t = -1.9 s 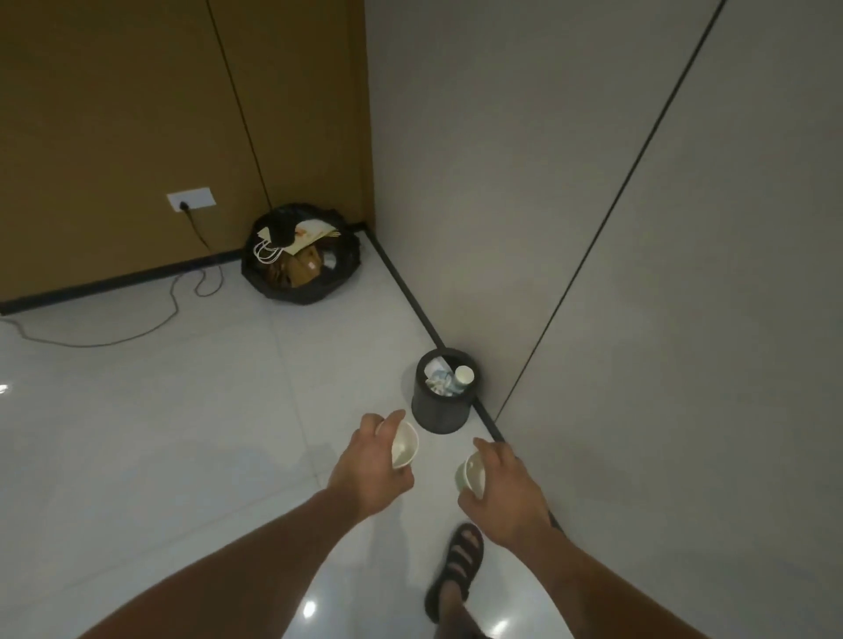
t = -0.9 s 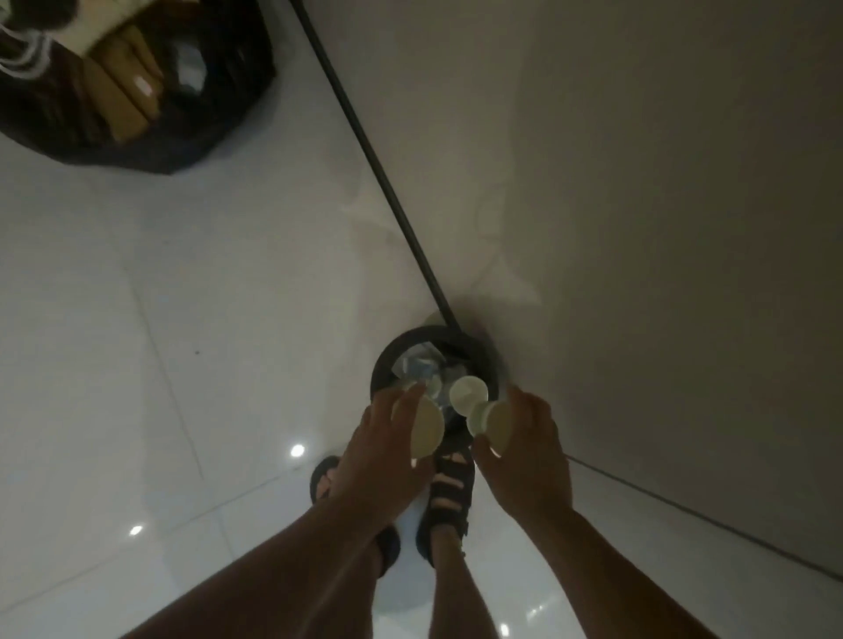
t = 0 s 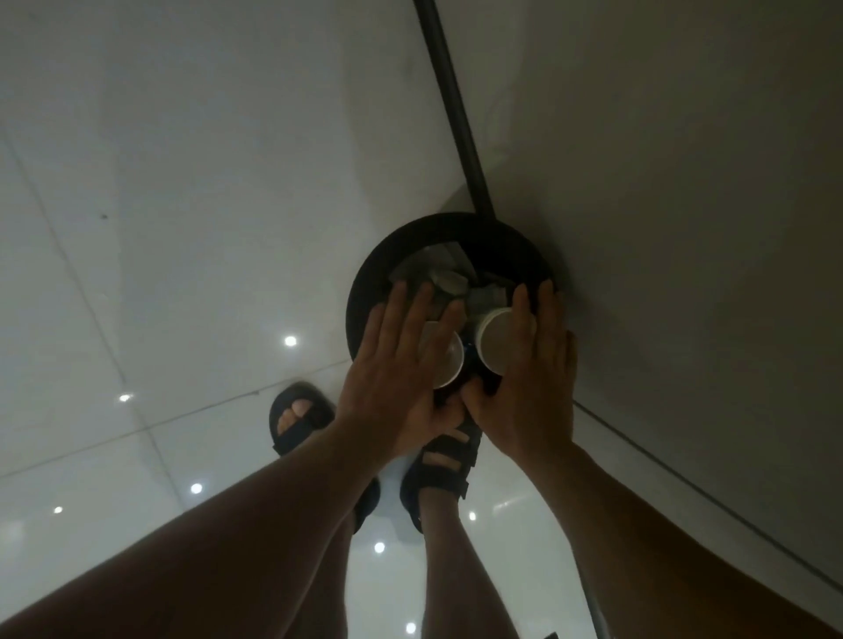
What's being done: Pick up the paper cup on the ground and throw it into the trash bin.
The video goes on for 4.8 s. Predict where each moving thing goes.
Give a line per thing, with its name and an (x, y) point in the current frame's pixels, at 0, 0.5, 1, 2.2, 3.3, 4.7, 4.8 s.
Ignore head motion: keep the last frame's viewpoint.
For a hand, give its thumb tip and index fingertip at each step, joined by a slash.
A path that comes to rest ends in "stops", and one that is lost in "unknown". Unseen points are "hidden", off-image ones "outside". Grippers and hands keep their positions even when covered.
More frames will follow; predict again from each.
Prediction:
left hand: (475, 394)/(452, 301) (351, 499)/(278, 318) unknown
right hand: (465, 374)/(523, 288) (447, 474)/(508, 323) unknown

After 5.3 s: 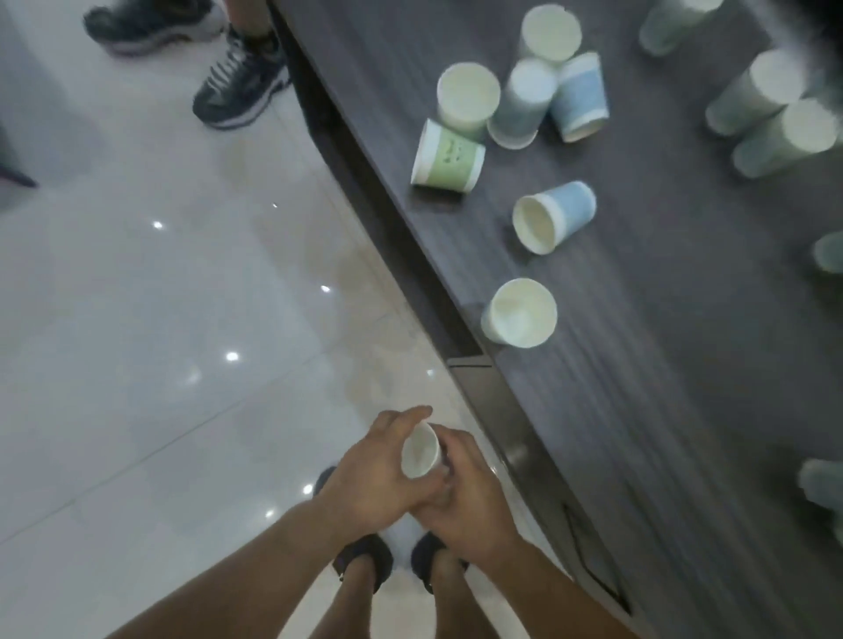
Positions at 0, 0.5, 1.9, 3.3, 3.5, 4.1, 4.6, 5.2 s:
blue and white paper cup: (421, 451) (408, 407) hidden hidden hidden hidden outside outside
white paper cup: (520, 314) (520, 314) hidden hidden hidden hidden outside outside
left hand: (453, 474)/(436, 404) (441, 429)/(391, 349) unknown
right hand: (402, 495)/(421, 428) (486, 353)/(541, 259) unknown

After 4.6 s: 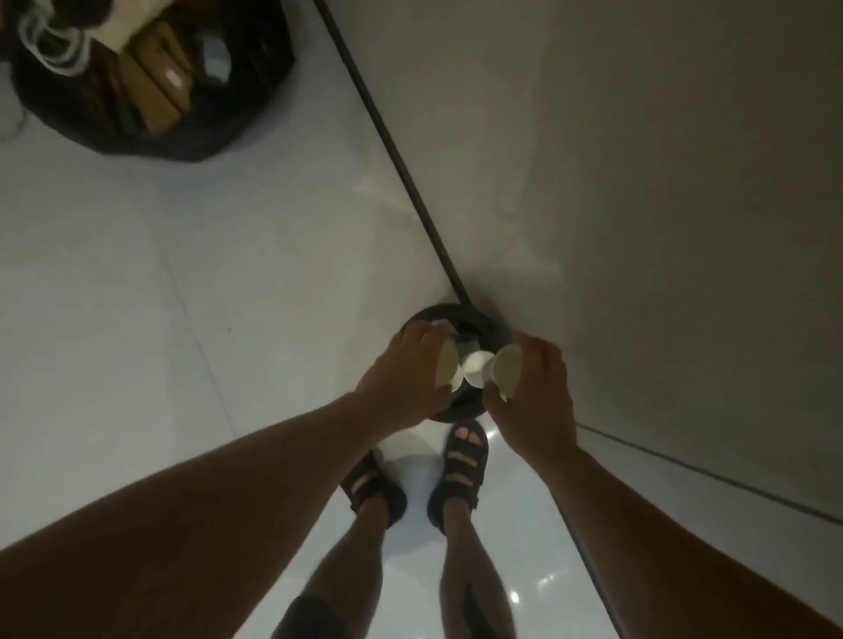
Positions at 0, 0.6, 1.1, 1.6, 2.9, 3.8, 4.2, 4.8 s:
white paper cup: (504, 370) (476, 357) (472, 367) hidden hidden hidden hidden hidden
left hand: (453, 391)/(447, 323) (457, 388)/(457, 346) (446, 399)/(434, 337) (342, 421)/(295, 340) unknown
right hand: (481, 385)/(513, 338) (462, 375)/(483, 330) (462, 395)/(477, 334) (381, 432)/(391, 349) unknown

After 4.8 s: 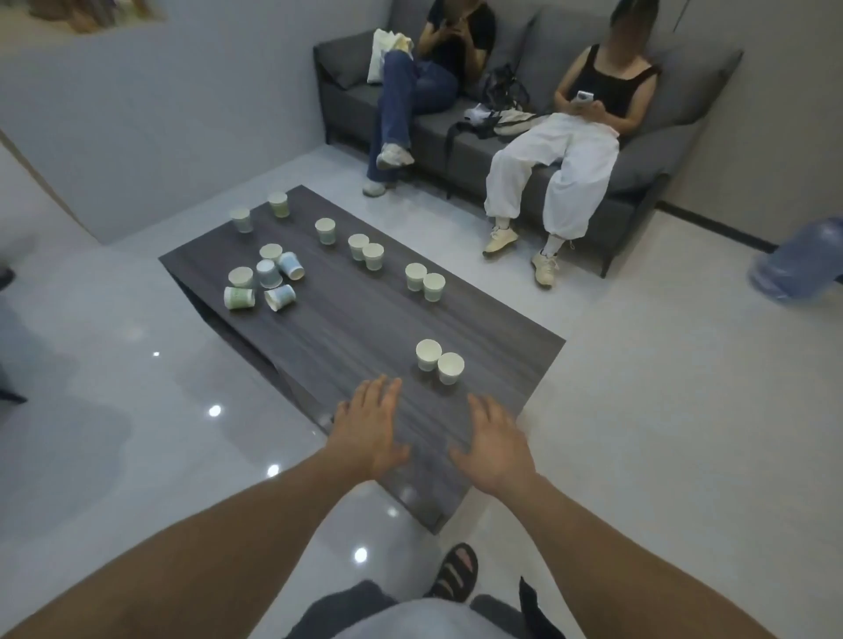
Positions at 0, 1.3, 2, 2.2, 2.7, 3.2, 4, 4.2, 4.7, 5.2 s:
white paper cup: (450, 368) (441, 380) (394, 389) (385, 379) (394, 326) (458, 338) outside outside hidden hidden
blue and white paper cup: (428, 354) (428, 354) (427, 367) (429, 359) (446, 328) (511, 380) outside outside hidden hidden
left hand: (411, 442)/(395, 374) (444, 399)/(424, 372) (411, 395)/(382, 381) (403, 387)/(370, 369) (405, 338)/(386, 308) (456, 356)/(467, 315) outside outside unknown
right hand: (445, 443)/(472, 391) (431, 385)/(443, 365) (430, 373)/(419, 356) (430, 365)/(421, 346) (443, 335)/(443, 308) (499, 381)/(525, 355) outside outside unknown

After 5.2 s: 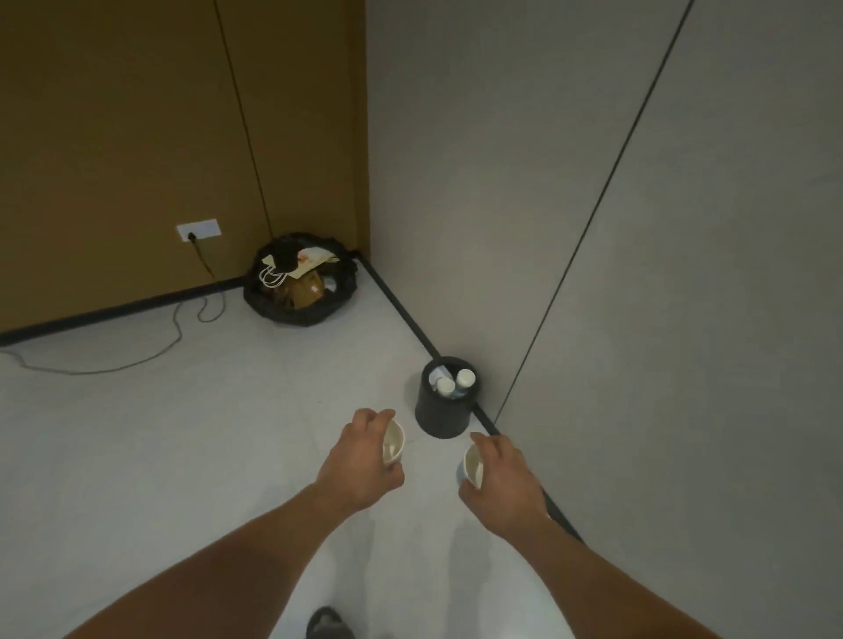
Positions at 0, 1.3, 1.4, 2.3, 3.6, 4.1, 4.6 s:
white paper cup: (393, 443) (446, 342) (448, 351) (449, 380) hidden hidden hidden
blue and white paper cup: (473, 466) (471, 349) (468, 356) (463, 377) hidden hidden hidden
left hand: (404, 464)/(391, 409) (452, 346)/(443, 333) (453, 356)/(446, 343) (459, 390)/(447, 368) (394, 362)/(346, 362) (358, 582)/outside outside
right hand: (464, 477)/(475, 428) (466, 352)/(472, 339) (463, 360)/(470, 347) (461, 391)/(464, 363) (394, 344)/(367, 321) (359, 530)/(290, 522) outside

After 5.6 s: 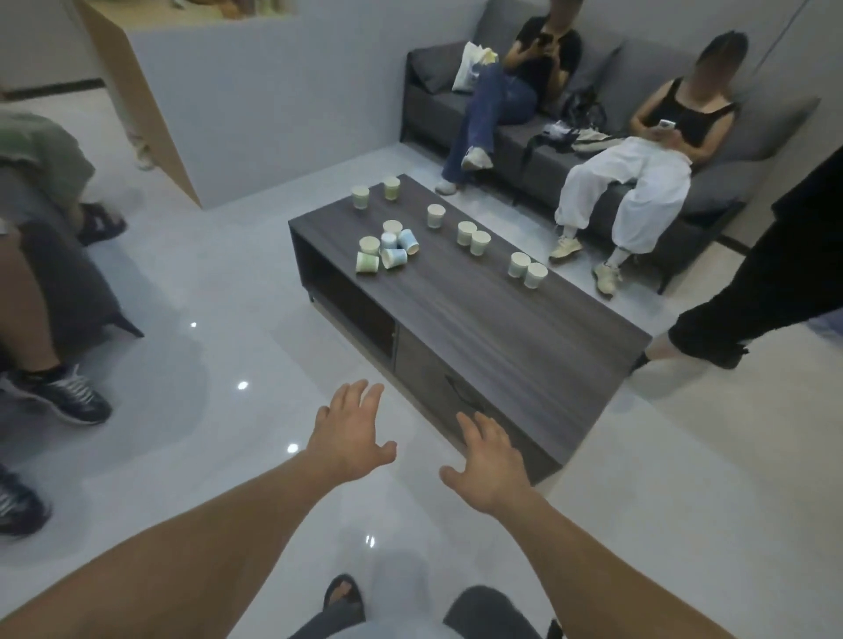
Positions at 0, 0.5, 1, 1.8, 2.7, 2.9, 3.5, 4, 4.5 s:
green and white paper cup: (367, 264) (367, 264) (367, 264) (364, 264) (363, 252) (364, 244) (369, 210) (450, 268) (580, 554)
blue and white paper cup: (394, 258) (394, 258) (394, 258) (394, 258) (391, 265) (396, 265) (405, 233) (462, 320) outside
left hand: (396, 439)/(376, 378) (374, 304)/(352, 269) (351, 247)/(333, 226) (361, 253)/(352, 245) (368, 252)/(360, 245) (370, 245)/(363, 238) (369, 213)/(375, 203) (439, 276)/(466, 260) (555, 564)/(627, 563)
right hand: (439, 464)/(462, 408) (404, 316)/(417, 283) (381, 262)/(390, 243) (362, 271)/(369, 260) (396, 268)/(395, 258) (395, 269)/(402, 261) (391, 237)/(416, 229) (441, 316)/(480, 316) outside

